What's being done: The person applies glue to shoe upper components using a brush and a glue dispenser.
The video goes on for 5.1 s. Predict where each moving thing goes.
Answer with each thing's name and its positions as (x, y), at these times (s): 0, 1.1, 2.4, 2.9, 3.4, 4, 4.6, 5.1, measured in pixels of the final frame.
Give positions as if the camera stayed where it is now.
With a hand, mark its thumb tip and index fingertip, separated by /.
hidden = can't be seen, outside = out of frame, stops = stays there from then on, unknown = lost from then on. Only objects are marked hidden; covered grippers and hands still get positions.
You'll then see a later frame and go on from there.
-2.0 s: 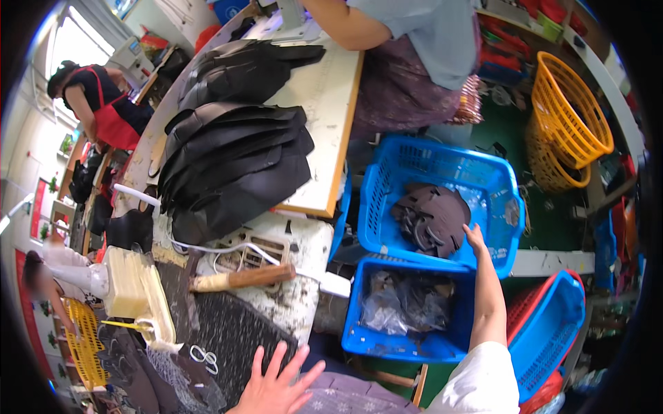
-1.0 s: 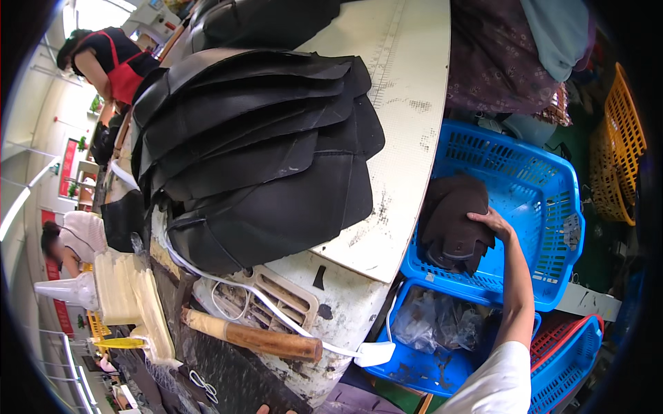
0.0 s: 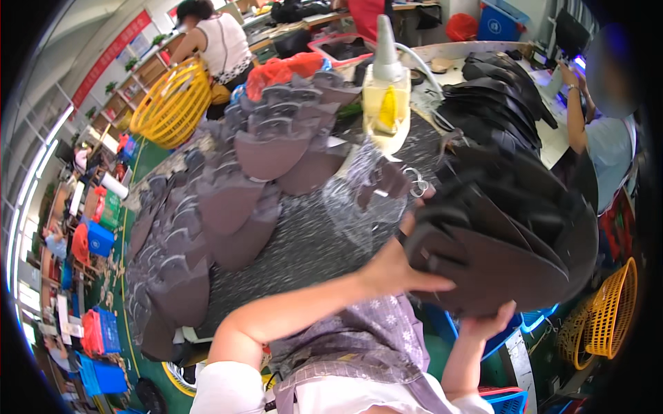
stack of brown shoe uppers: (499, 236) (309, 278) (287, 260) (298, 254) stops
yellow glue brush: (388, 109) (388, 109) (388, 109) (405, 114) (423, 113) (304, 191) (355, 261) (364, 222)
brown shoe upper piece: (487, 271) (311, 291) (290, 268) (303, 254) stops
left hand: (444, 293)/(445, 227) (277, 307)/(272, 250) (265, 288)/(238, 245) (315, 326)/(321, 289) (318, 296)/(316, 261) (321, 304)/(322, 268) (316, 311)/(323, 275) (316, 306)/(318, 271)
right hand: (507, 319)/(507, 281) (357, 331)/(344, 319) (314, 261)/(319, 212) (405, 119)/(423, 96) (417, 108)/(420, 111) (301, 200)/(306, 187) (352, 269)/(361, 257) (362, 227)/(371, 221)

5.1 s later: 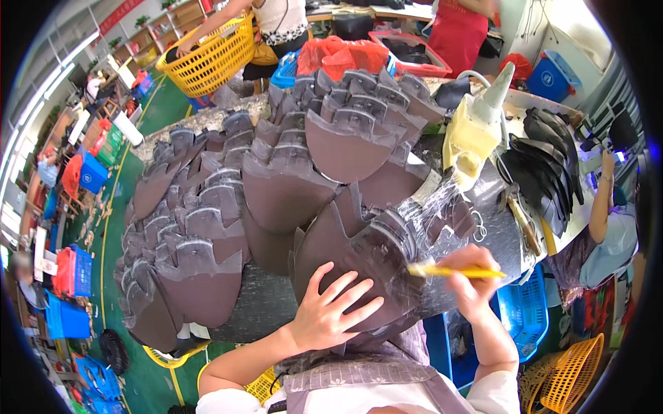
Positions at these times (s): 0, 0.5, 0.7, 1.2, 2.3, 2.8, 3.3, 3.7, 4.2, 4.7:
yellow glue brush: (456, 271) (413, 191) (339, 197) (450, 220) (452, 220) (479, 180) (438, 215) (406, 270) (462, 280) (347, 182)
brown shoe upper piece: (357, 271) (357, 271) (357, 271) (327, 244) (314, 143) stops
left hand: (359, 329)/(382, 300) (360, 330)/(386, 305) (363, 332)/(387, 306) (303, 245)/(317, 231) (361, 332)/(382, 302) (355, 333)/(377, 304) unknown
right hand: (445, 272)/(453, 267) (402, 184)/(401, 185) (332, 198)/(343, 200) (456, 226)/(463, 205) (450, 220)/(449, 213) (477, 171)/(479, 175) (439, 215)/(432, 205) (398, 279)/(404, 268) (459, 273)/(460, 275) (339, 184)/(342, 183)

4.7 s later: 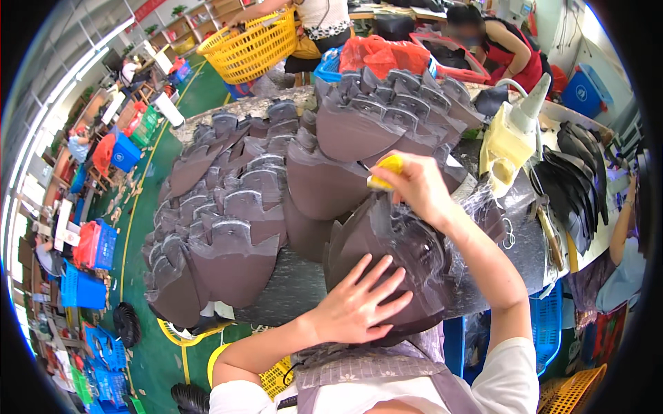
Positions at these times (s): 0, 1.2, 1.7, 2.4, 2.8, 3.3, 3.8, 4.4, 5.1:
yellow glue brush: (385, 173) (471, 231) (469, 263) (480, 308) (417, 199) (516, 166) (485, 199) (501, 212) (451, 247)
brown shoe upper piece: hidden (384, 267) (384, 267) (384, 267) (384, 267) (384, 267) (321, 209) (322, 167) (322, 167)
right hand: (377, 174)/(380, 174) (481, 218)/(477, 215) (470, 248)/(469, 250) (471, 317)/(478, 308) (413, 197)/(416, 205) (507, 158)/(505, 159) (489, 194)/(490, 194) (508, 199)/(501, 204) (450, 239)/(455, 238)

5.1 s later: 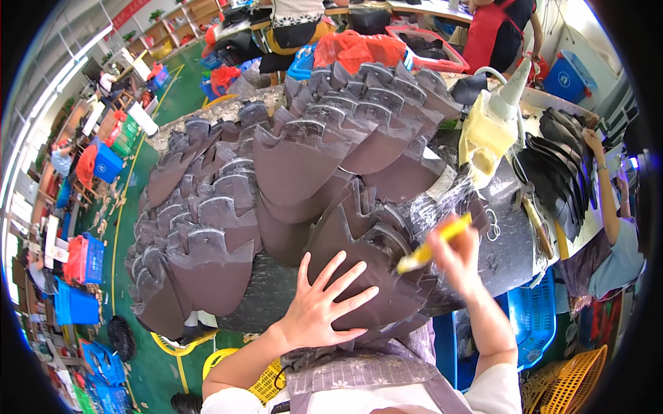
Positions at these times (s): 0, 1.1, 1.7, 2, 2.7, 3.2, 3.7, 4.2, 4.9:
yellow glue brush: (435, 244) (463, 317) (364, 196) (430, 206) (449, 249) (504, 163) (505, 181) (494, 158) (406, 226)
brown shoe upper piece: (368, 271) (368, 271) (368, 271) (368, 271) (365, 266) (297, 230) (330, 128) (396, 98) (396, 98)
left hand: (362, 330)/(377, 291) (362, 331)/(384, 295) (365, 331)/(387, 294) (364, 333)/(387, 297) (353, 331)/(379, 297) (271, 254)/(281, 222) (313, 138)/(316, 116) (397, 203)/(409, 162) (361, 328)/(377, 299)
right hand: (434, 236)/(440, 234) (446, 320)/(457, 311) (353, 197)/(360, 194) (418, 211)/(423, 199) (430, 255)/(436, 252) (500, 158)/(499, 162) (508, 173)/(504, 174) (491, 152)/(493, 156) (414, 234)/(412, 226)

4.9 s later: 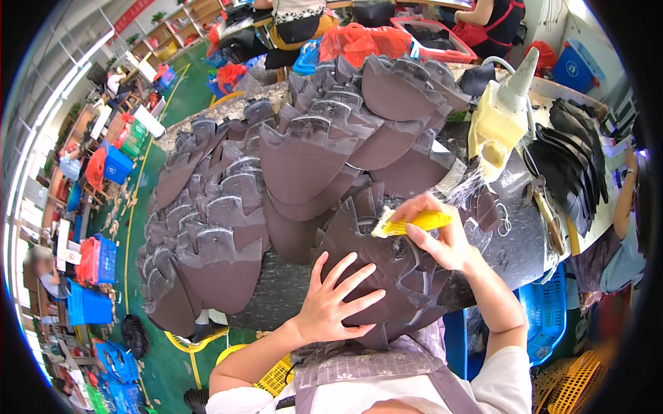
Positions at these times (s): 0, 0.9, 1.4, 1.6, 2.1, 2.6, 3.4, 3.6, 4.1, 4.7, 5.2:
yellow glue brush: (412, 223) (458, 329) (452, 249) (418, 186) (490, 158) (465, 197) (511, 172) (508, 170) (520, 175) (458, 246) (496, 184)
brown shoe upper piece: (373, 273) (373, 273) (373, 273) (373, 273) (373, 273) (317, 203) (366, 103) stops
brown shoe upper piece: hidden hidden hidden hidden hidden (374, 286) (374, 286) (356, 276) (374, 265) stops
left hand: (369, 325)/(384, 296) (372, 323)/(387, 294) (372, 323)/(388, 294) (373, 324)/(390, 294) (376, 319)/(382, 282) (287, 213)/(296, 194) (345, 339)/(370, 296) (332, 314)/(349, 272) (376, 322)/(392, 283) (387, 321)/(392, 280) (377, 322)/(388, 286)
right hand: (420, 230)/(419, 222) (444, 334)/(454, 323) (448, 240)/(448, 240) (404, 184)/(405, 183) (479, 154)/(477, 153) (457, 196)/(458, 192) (513, 163)/(508, 168) (505, 160)/(503, 163) (523, 164)/(517, 169) (450, 242)/(449, 235) (491, 181)/(490, 184)

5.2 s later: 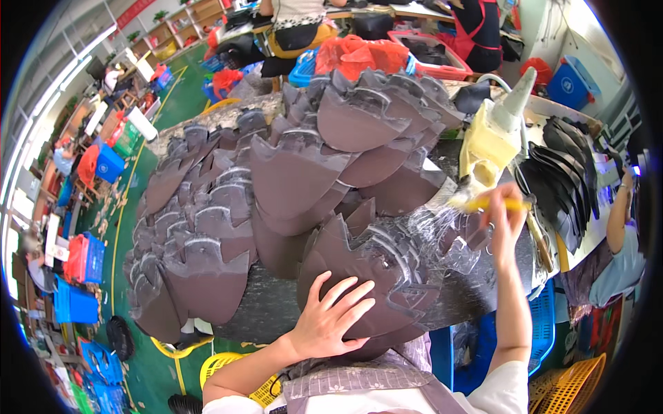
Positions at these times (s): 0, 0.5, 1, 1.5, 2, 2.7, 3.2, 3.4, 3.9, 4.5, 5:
yellow glue brush: (490, 204) (434, 307) (448, 256) (361, 187) (439, 241) (509, 189) (409, 227) (453, 261) (421, 288) (430, 313) (387, 205)
brown shoe upper piece: (360, 285) (360, 285) (360, 285) (360, 285) (332, 250) (321, 153) stops
left hand: (364, 337)/(376, 303) (370, 339)/(381, 301) (366, 341)/(384, 308) (372, 342)/(386, 310) (305, 260)/(317, 239) (373, 297)/(382, 255) (375, 332)/(385, 302) (374, 333)/(386, 305) stops
right hand: (485, 200)/(484, 204) (424, 312)/(433, 304) (437, 250)/(441, 248) (362, 187)/(362, 181) (441, 248)/(444, 232) (502, 178)/(499, 184) (413, 230)/(410, 226) (448, 251)/(446, 251) (408, 299)/(418, 287) (428, 317)/(436, 310) (386, 199)/(386, 200)

